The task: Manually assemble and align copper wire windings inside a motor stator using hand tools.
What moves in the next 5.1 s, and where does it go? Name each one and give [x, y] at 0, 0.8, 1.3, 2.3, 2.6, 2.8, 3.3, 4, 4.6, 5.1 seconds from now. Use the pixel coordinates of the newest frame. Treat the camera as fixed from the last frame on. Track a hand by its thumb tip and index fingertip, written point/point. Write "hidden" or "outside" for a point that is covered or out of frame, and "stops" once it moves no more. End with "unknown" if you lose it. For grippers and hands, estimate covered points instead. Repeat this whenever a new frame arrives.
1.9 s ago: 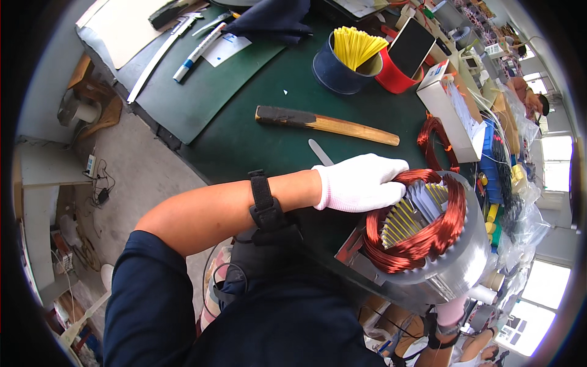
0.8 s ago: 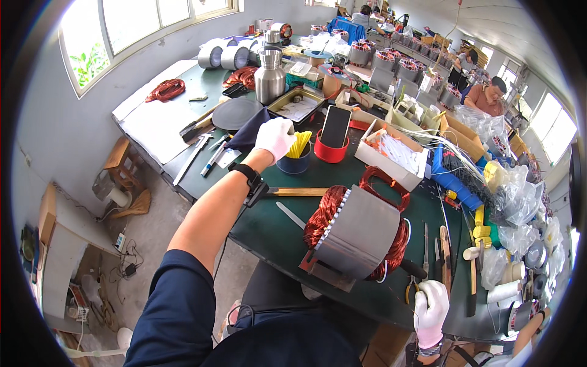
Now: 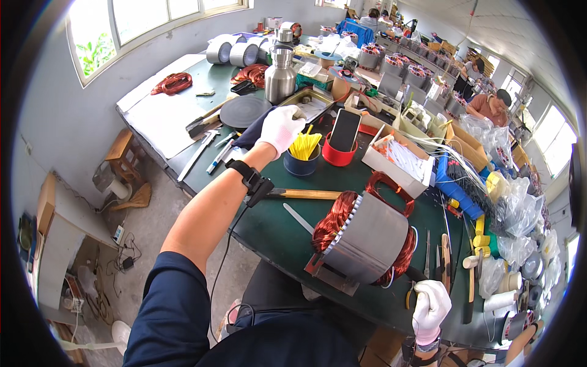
yellow slot wedge strip: [307, 127] [449, 275] [416, 258] [342, 220] [339, 218] [340, 214] hidden hidden hidden hidden
left hand: [301, 120]/[300, 119] [425, 277]/[438, 259] [369, 256]/[379, 246] [318, 221]/[319, 218] [316, 214]/[317, 212] [318, 211]/[314, 210] [309, 210]/[302, 207] [312, 208]/[310, 206] [310, 205]/[304, 203] [310, 206]/[305, 201]
right hand: [420, 294]/[419, 288] [435, 272]/[435, 263] [442, 263]/[428, 251] [448, 293]/[460, 272] [446, 294]/[458, 274] [436, 281]/[437, 272] [402, 278]/[408, 275] [396, 269]/[411, 274] [407, 277]/[419, 283] [409, 276]/[420, 281]

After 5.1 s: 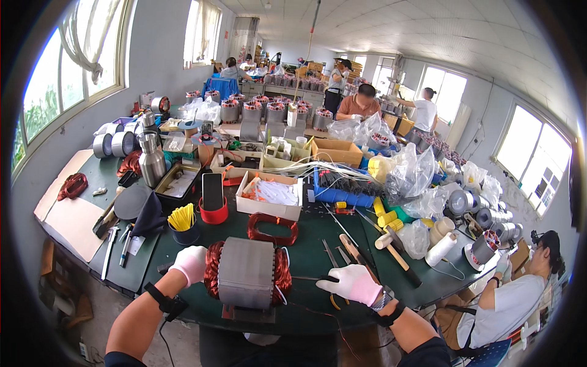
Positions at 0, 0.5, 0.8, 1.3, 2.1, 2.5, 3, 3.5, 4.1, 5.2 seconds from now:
steel motor stator with copper windings: [248, 272] [247, 273] [248, 273] [249, 275] [252, 274] [252, 274] [252, 276] [262, 275] [281, 270] [278, 274]
black-handled metal pressing tool: [327, 280] [329, 277] [330, 278] [349, 286] [338, 276] [330, 268] stops
flat grey metal blade: hidden hidden hidden hidden hidden hidden [211, 277] [204, 278] [201, 266] [199, 263]
left hand: [209, 266]/[204, 263] [212, 271]/[208, 264] [214, 273]/[209, 266] [215, 273]/[214, 266] [218, 277]/[215, 275] [212, 283]/[208, 275] [200, 281]/[197, 283] [199, 281]/[193, 281] [206, 267]/[202, 270] [206, 263]/[205, 264]
right hand: [320, 284]/[336, 283] [323, 283]/[342, 282] [326, 284]/[341, 282] [359, 290]/[366, 299] [310, 266]/[309, 255] [264, 239]/[262, 223] [271, 240]/[264, 230] [289, 235]/[279, 227] [308, 227]/[298, 223] [306, 231]/[296, 226]

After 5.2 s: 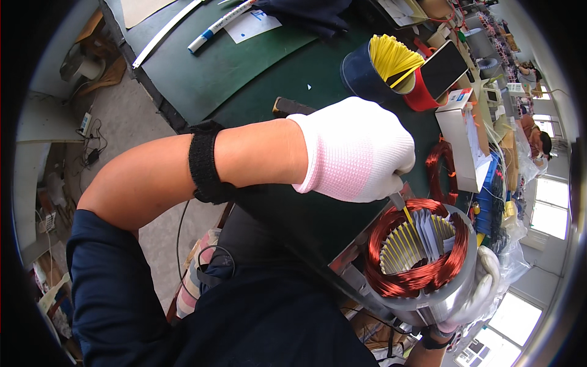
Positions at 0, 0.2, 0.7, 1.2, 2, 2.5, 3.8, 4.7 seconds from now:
steel motor stator with copper windings: [422, 261] [422, 261] [422, 260] [422, 266] [423, 264] [426, 259] [411, 240] [397, 224]
flat grey metal blade: [396, 199] [400, 204] [402, 206] hidden hidden hidden [349, 118] [349, 118]
left hand: [387, 183]/[377, 173] [394, 185]/[381, 175] [393, 183]/[378, 176] [391, 208]/[387, 198] [389, 203]/[397, 195] [399, 201]/[402, 194] [440, 220]/[431, 203] [401, 172]/[393, 150]
right hand: [487, 279]/[486, 256] [488, 280]/[487, 255] [487, 280]/[488, 255] [488, 282]/[486, 258] [489, 276]/[484, 254] [491, 273]/[484, 252] [399, 283]/[401, 284] [404, 257]/[389, 260]

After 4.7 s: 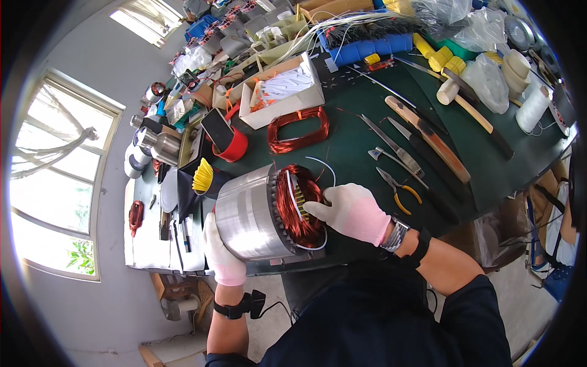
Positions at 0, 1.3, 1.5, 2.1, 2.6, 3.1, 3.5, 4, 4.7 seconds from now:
steel motor stator with copper windings: [266, 211] [274, 209] [277, 205] [294, 181] [266, 193] stops
white-headed mallet: [471, 111] [471, 111] [471, 111] [436, 123] [428, 129] [420, 137] [389, 235] [435, 182] [335, 231]
flat wooden stick with dark patches: [428, 138] [428, 138] [428, 138] [424, 136] [416, 140] [419, 164] [284, 214] [248, 244] [251, 240]
rusty metal stator stand: [295, 258] [297, 251] [302, 248] [326, 222] [321, 221] stops
left hand: [209, 217]/[218, 207] [301, 270]/[285, 245] [303, 261]/[284, 244] [323, 245]/[304, 247] [321, 255]/[318, 256] [356, 266]/[355, 249] [345, 263]/[347, 235] [249, 263]/[240, 252] [260, 254]/[245, 252]
right hand: [310, 207]/[331, 212] [469, 135]/[475, 122] [491, 142]/[496, 131] [454, 150]/[462, 141] [437, 158]/[450, 151] [433, 184]/[445, 183] [362, 252]/[354, 245] [396, 207]/[393, 208] [353, 253]/[365, 253]

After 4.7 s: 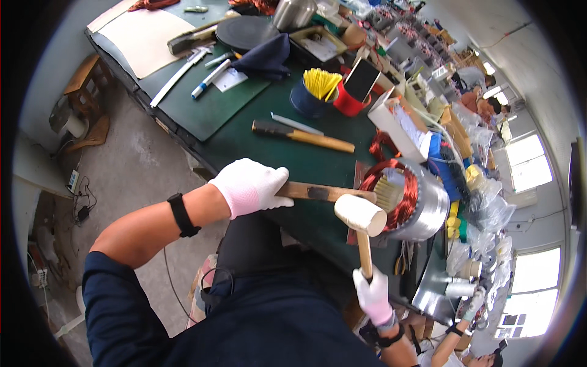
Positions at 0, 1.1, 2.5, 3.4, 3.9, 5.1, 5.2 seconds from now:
steel motor stator with copper windings: [407, 199] [407, 199] [407, 199] [407, 199] [407, 199] [361, 163] [361, 162]
white-headed mallet: [364, 248] [372, 279] [404, 268] [404, 253] [415, 255] [424, 277] [424, 278]
flat wooden stick with dark patches: [316, 192] [325, 146] [375, 233] [370, 254] [374, 258] [388, 251] [388, 251]
left hand: [287, 204]/[269, 184] [299, 203]/[290, 195] [389, 278]/[392, 273] [378, 278]/[375, 277] [373, 298]/[371, 296] [380, 113]/[369, 127] [382, 111]/[372, 129]
right hand: [359, 272]/[364, 278] [348, 286]/[354, 281] [388, 297]/[396, 285] [408, 279]/[414, 278] [406, 282]/[410, 282] [386, 301]/[394, 299] [386, 302]/[394, 300]

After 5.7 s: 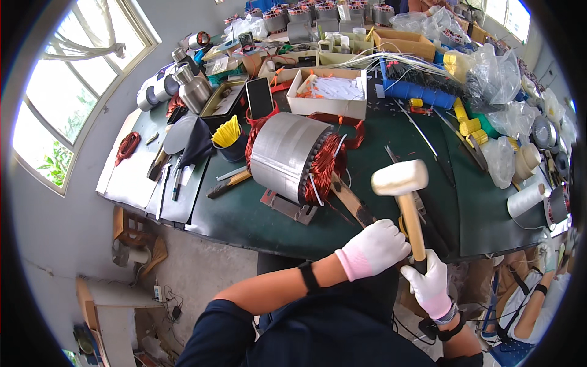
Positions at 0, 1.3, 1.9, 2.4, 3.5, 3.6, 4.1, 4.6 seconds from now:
steel motor stator with copper windings: [293, 159] [293, 159] [293, 159] [293, 159] [304, 177] [306, 176] [309, 176] [335, 175]
white-headed mallet: [411, 218] [509, 149] [404, 194] [437, 177] [437, 177] [437, 177] [437, 177] hidden
flat wooden stick with dark patches: [364, 216] [349, 235] [364, 244] [399, 189] hidden hidden hidden hidden
left hand: [395, 253]/[394, 250] [383, 285]/[382, 278] [384, 298]/[383, 289] [316, 249]/[321, 230] [289, 218]/[281, 210] [297, 207]/[285, 204] [291, 209]/[280, 204] [283, 230]/[275, 216]
right hand: [407, 268]/[413, 262] [484, 209]/[477, 205] [422, 234]/[429, 238] [403, 247]/[405, 227] [385, 192]/[382, 203] [385, 178]/[382, 186] [392, 196]/[393, 189] [379, 216]/[393, 192]

